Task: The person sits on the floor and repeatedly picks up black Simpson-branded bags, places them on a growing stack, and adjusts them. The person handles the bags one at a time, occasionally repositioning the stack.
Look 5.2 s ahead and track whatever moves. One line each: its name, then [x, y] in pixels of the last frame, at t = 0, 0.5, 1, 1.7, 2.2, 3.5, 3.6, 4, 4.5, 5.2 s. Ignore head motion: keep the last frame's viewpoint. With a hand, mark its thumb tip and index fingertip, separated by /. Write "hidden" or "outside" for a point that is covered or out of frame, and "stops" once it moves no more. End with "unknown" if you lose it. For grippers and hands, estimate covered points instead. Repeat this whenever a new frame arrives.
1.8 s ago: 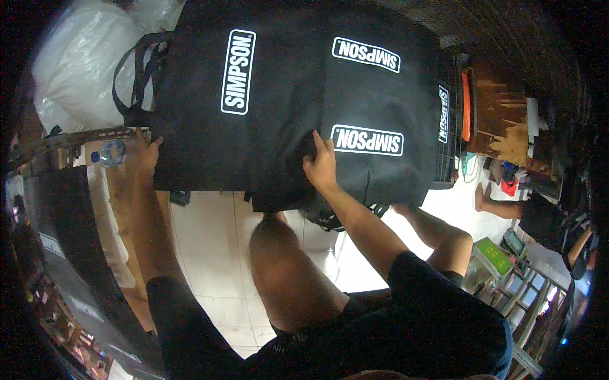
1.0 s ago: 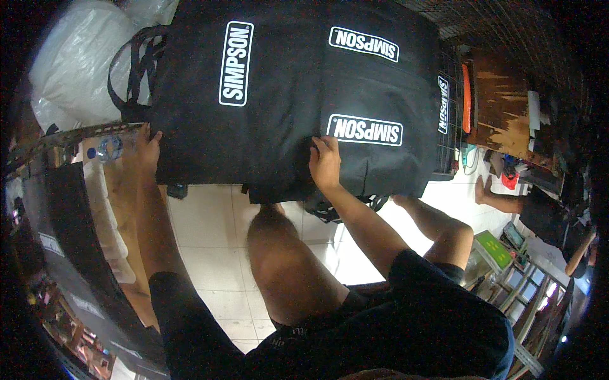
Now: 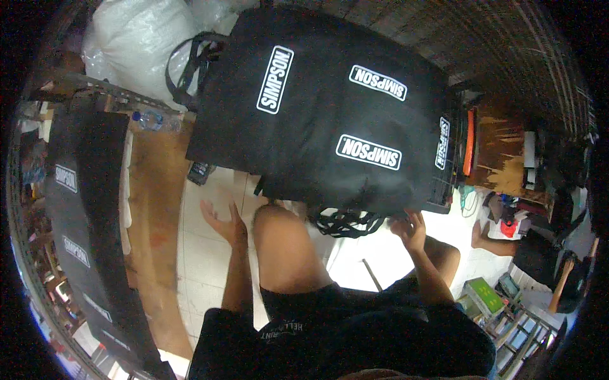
wire grid drying rack shelf: hidden hidden hidden hidden hidden hidden hidden hidden [479, 28] [404, 98]
left hand: [232, 203]/[203, 201] [334, 268]/[314, 246] [373, 284]/[370, 260] [366, 280]/[360, 255] [365, 279]/[359, 255] [369, 288]/[363, 264] [370, 289]/[364, 265] [373, 290]/[369, 267] [383, 286]/[375, 266] [388, 287]/[382, 268]
right hand: [399, 222]/[406, 210] [411, 256]/[409, 249] [402, 250]/[402, 240] [402, 249]/[405, 237] [395, 246]/[396, 235] [433, 256]/[433, 248] [438, 265]/[435, 254] [436, 240]/[440, 230] [530, 75]/[542, 65] [466, 171]/[470, 169]

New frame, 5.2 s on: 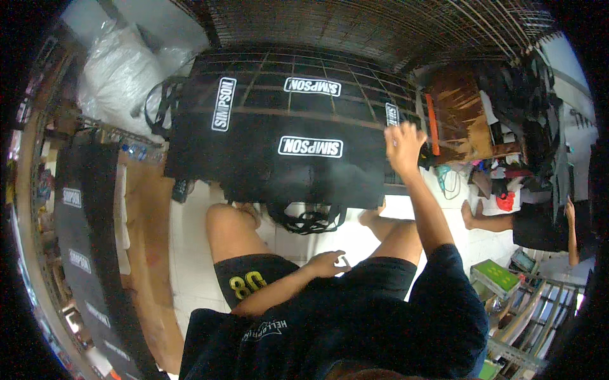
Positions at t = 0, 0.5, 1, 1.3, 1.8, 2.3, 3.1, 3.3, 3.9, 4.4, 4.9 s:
wire grid drying rack shelf: [300, 87] [300, 115] [301, 115] [301, 115] [299, 113] [301, 114] [325, 8] [319, 7] [326, 9] hidden hidden
left hand: [349, 269]/[344, 253] [342, 271]/[334, 254] [346, 271]/[337, 255] [345, 270]/[337, 254] [346, 270]/[336, 253] [351, 271]/[344, 254] [351, 262]/[342, 245] [351, 261]/[342, 244] [350, 263]/[341, 244] [338, 259]/[329, 241] [325, 254]/[317, 237]
right hand: [387, 132]/[391, 130] [339, 185]/[344, 178] [341, 191]/[345, 177] [341, 189]/[345, 180] [341, 191]/[347, 188] [353, 183]/[359, 181] [410, 5]/outside [409, 5]/outside [408, 56]/[416, 37] [376, 229]/[368, 209] [343, 232]/[345, 221]

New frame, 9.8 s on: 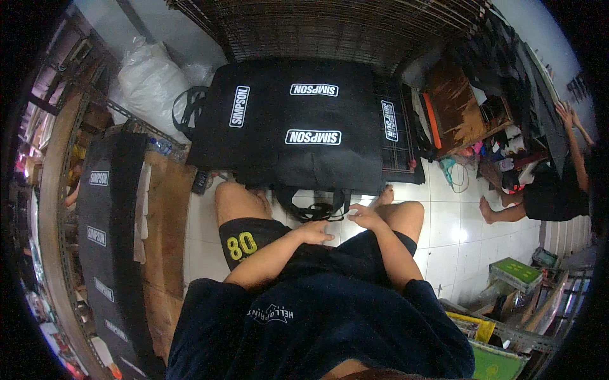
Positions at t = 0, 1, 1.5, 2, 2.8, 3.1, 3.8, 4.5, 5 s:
left hand: [334, 238]/[328, 223] [337, 243]/[330, 229] [336, 241]/[331, 228] [332, 242]/[330, 227] [321, 248]/[318, 238] [321, 253]/[318, 249] [313, 238]/[309, 238] [294, 223]/[295, 216] [310, 228]/[309, 220]
right hand: [346, 216]/[349, 208] [350, 217]/[353, 207] [349, 217]/[351, 208] [341, 218]/[344, 207] [338, 219]/[341, 208] [338, 224]/[340, 214] [334, 210]/[336, 201] [342, 191]/[344, 180] [461, 167]/[461, 157]

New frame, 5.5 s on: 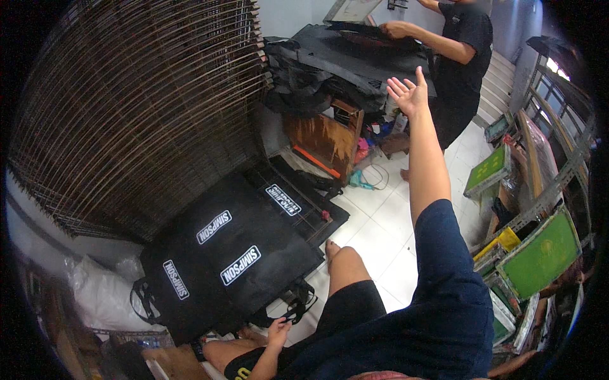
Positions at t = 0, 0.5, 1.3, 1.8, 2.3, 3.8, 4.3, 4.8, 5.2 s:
black Simpson tote bag: [366, 52] [346, 52] [392, 99] [422, 283] [343, 241] [287, 213] [286, 212] [285, 212] [281, 209]
left hand: [291, 323]/[286, 318] [282, 282]/[277, 279] [275, 182]/[320, 180] [351, 279]/[363, 259] [274, 269]/[273, 240] [278, 264]/[275, 262] stops
right hand: [419, 68]/[405, 81] [422, 56]/[385, 60] [475, 113]/[468, 113] [517, 245]/[513, 233] [420, 190]/[417, 184] [339, 195]/[342, 187] [337, 196]/[340, 190] [333, 194]/[337, 177] [326, 183]/[333, 170]

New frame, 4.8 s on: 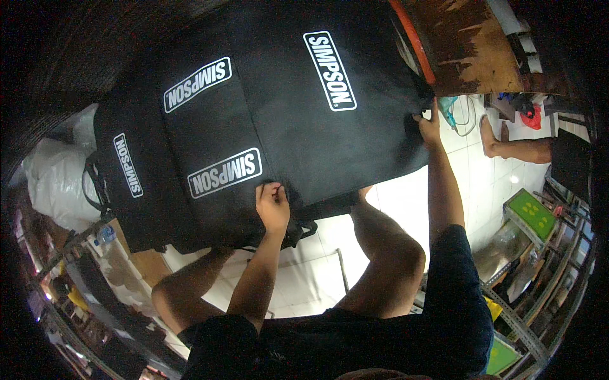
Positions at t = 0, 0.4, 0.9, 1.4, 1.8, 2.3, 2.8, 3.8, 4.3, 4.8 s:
wire grid drying rack shelf: hidden hidden outside [121, 23] [143, 153] [191, 138] [204, 133] stops
left hand: [280, 189]/[277, 186] [286, 197]/[275, 192] [268, 306]/[254, 292] [263, 297]/[252, 285] [271, 295]/[260, 281] [269, 294]/[258, 278] [275, 291]/[263, 276] [281, 304]/[271, 283] stops
right hand: [415, 113]/[435, 94] [426, 103]/[448, 92] unknown

